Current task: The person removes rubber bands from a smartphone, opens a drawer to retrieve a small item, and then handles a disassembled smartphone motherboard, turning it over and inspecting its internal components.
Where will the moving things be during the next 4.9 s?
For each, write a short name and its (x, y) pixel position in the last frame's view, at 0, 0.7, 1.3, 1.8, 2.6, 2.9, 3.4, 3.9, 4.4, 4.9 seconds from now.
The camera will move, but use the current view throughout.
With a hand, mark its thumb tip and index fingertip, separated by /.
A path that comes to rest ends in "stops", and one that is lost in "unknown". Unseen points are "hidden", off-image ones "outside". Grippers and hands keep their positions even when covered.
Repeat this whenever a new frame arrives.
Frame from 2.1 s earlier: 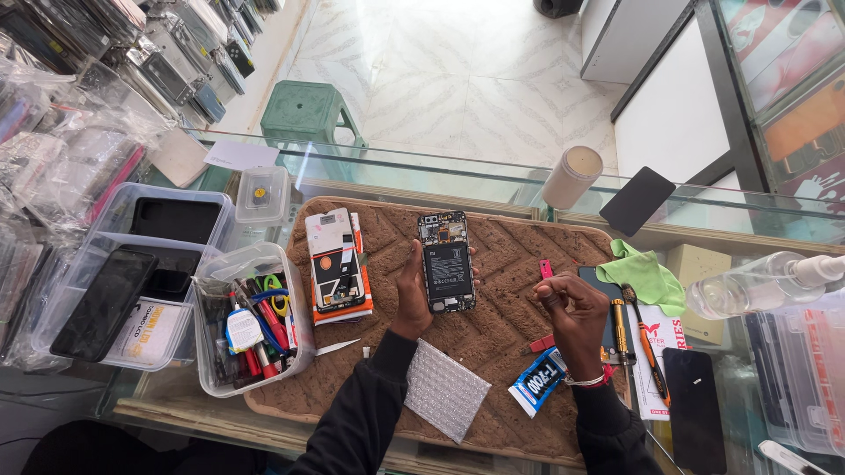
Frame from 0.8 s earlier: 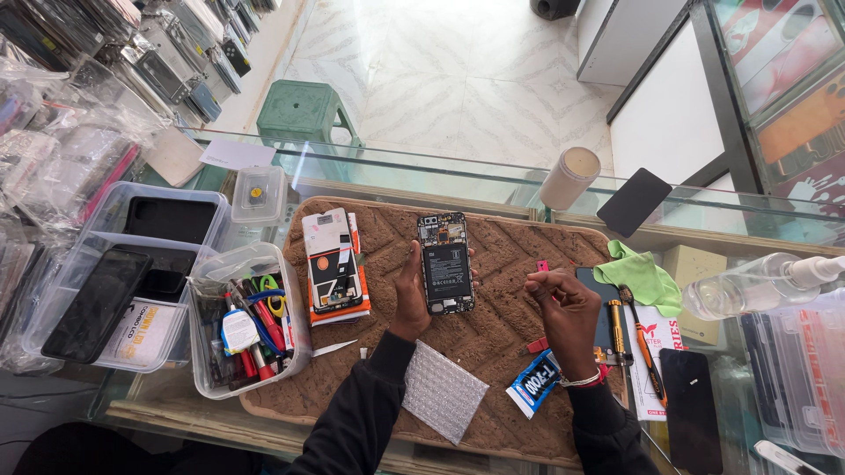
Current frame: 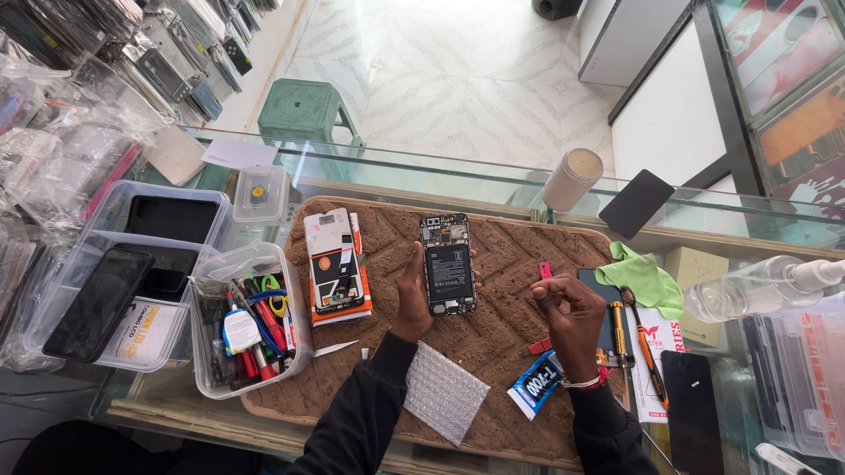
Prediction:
right hand: (533, 285)/(534, 289) (552, 278)/(543, 289) (549, 278)/(540, 284) (530, 284)/(540, 305) (545, 274)/(544, 304) (551, 273)/(556, 309) (536, 279)/(532, 281) (546, 280)/(538, 289) (564, 277)/(556, 303) (558, 274)/(544, 287)

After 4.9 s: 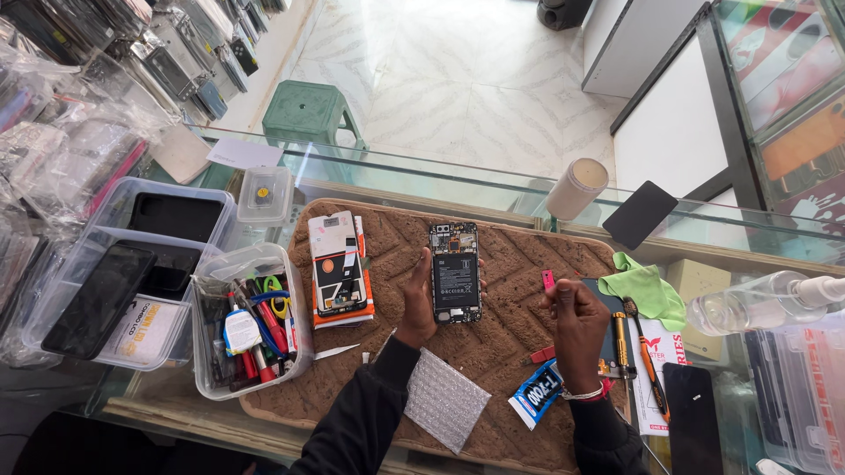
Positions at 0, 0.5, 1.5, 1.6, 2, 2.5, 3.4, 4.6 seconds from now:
right hand: (560, 283)/(546, 295) (536, 290)/(537, 281) (545, 288)/(548, 305) (545, 287)/(548, 304) (538, 288)/(539, 293) (542, 289)/(547, 301) (545, 287)/(546, 305) (537, 291)/(541, 308)

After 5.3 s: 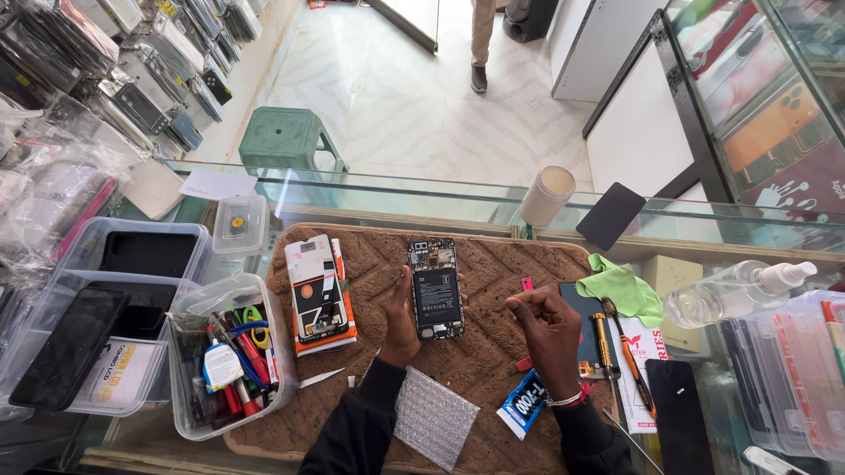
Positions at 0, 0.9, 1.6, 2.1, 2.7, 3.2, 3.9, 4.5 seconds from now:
right hand: (512, 302)/(512, 304) (511, 303)/(512, 298) (507, 303)/(511, 304) (507, 305)/(516, 309) (499, 305)/(504, 305) (495, 306)/(500, 305) (497, 308)/(507, 309) (516, 302)/(523, 309)

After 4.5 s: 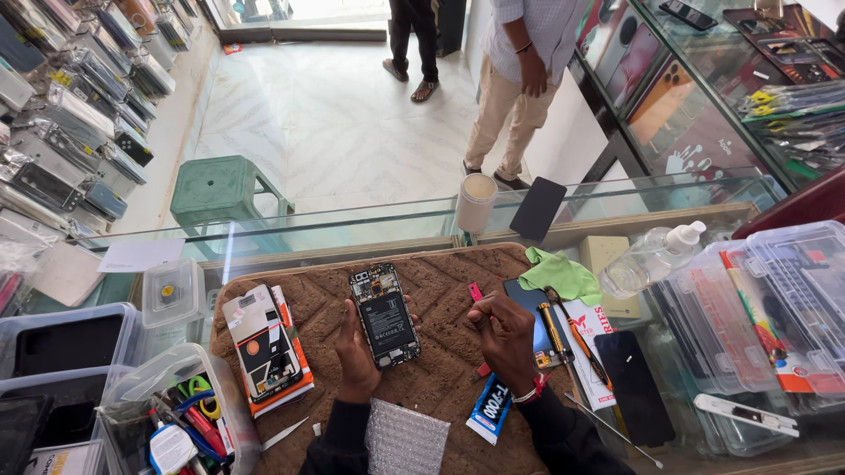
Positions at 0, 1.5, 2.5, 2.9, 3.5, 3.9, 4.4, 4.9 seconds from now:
left hand: (345, 303)/(389, 289) (343, 304)/(386, 289) (338, 306)/(376, 288) (331, 305)/(364, 285) (330, 306)/(366, 287) (331, 305)/(373, 289) (328, 306)/(361, 285) (328, 306)/(361, 286)
right hand: (468, 309)/(476, 315) (450, 318)/(452, 312) (450, 315)/(453, 306) (440, 319)/(447, 301) (440, 320)/(446, 311) (441, 324)/(449, 323) (437, 324)/(447, 325) (443, 323)/(459, 325)

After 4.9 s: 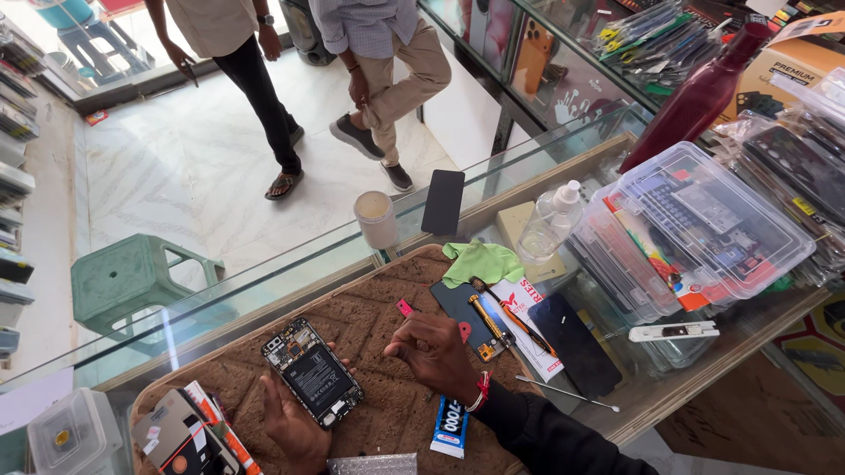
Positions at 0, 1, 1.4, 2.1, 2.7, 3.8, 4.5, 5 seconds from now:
left hand: (260, 378)/(294, 340) (267, 378)/(301, 340) (267, 377)/(301, 341) (267, 376)/(304, 339) (265, 376)/(301, 338) (270, 374)/(311, 337) stops
right hand: (382, 352)/(399, 347) (391, 342)/(411, 344) (390, 342)/(412, 344) (389, 342)/(411, 345) (388, 339)/(407, 345) (390, 345)/(401, 343) (385, 352)/(387, 341) (380, 368)/(382, 355)

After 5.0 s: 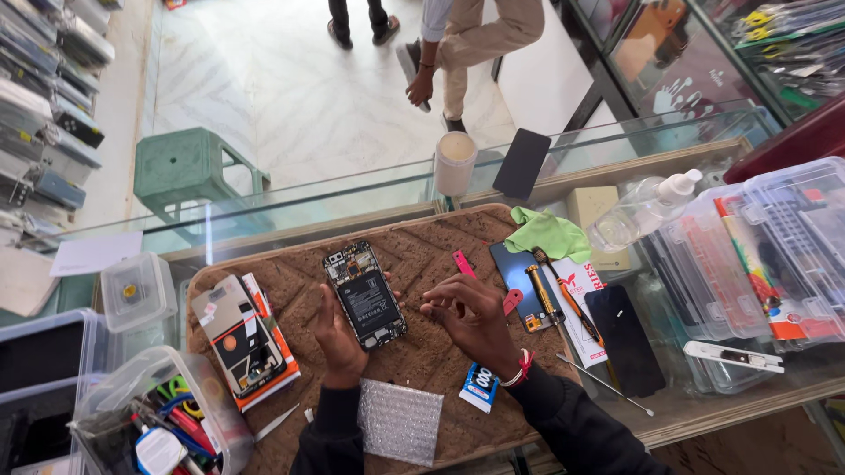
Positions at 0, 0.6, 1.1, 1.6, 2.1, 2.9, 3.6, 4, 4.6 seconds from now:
opened smartphone with exposed battery and motherboard: (364, 296) (365, 295) (366, 293) (367, 291) (363, 292) (369, 291) (375, 290) (388, 303) (420, 367)
left hand: (320, 287)/(362, 264) (321, 287)/(364, 264) (321, 284)/(367, 264) (324, 283)/(365, 262) (321, 283)/(363, 263) (325, 283)/(372, 264) (328, 278)/(380, 257) (343, 292)/(385, 270) (420, 370)/(414, 333)
right hand: (424, 310)/(428, 298) (435, 304)/(441, 298) (431, 309)/(435, 301) (428, 308)/(431, 299) (424, 311)/(422, 304) (425, 316)/(437, 311) (432, 306)/(441, 301) (438, 330)/(436, 322) (443, 346)/(444, 331)

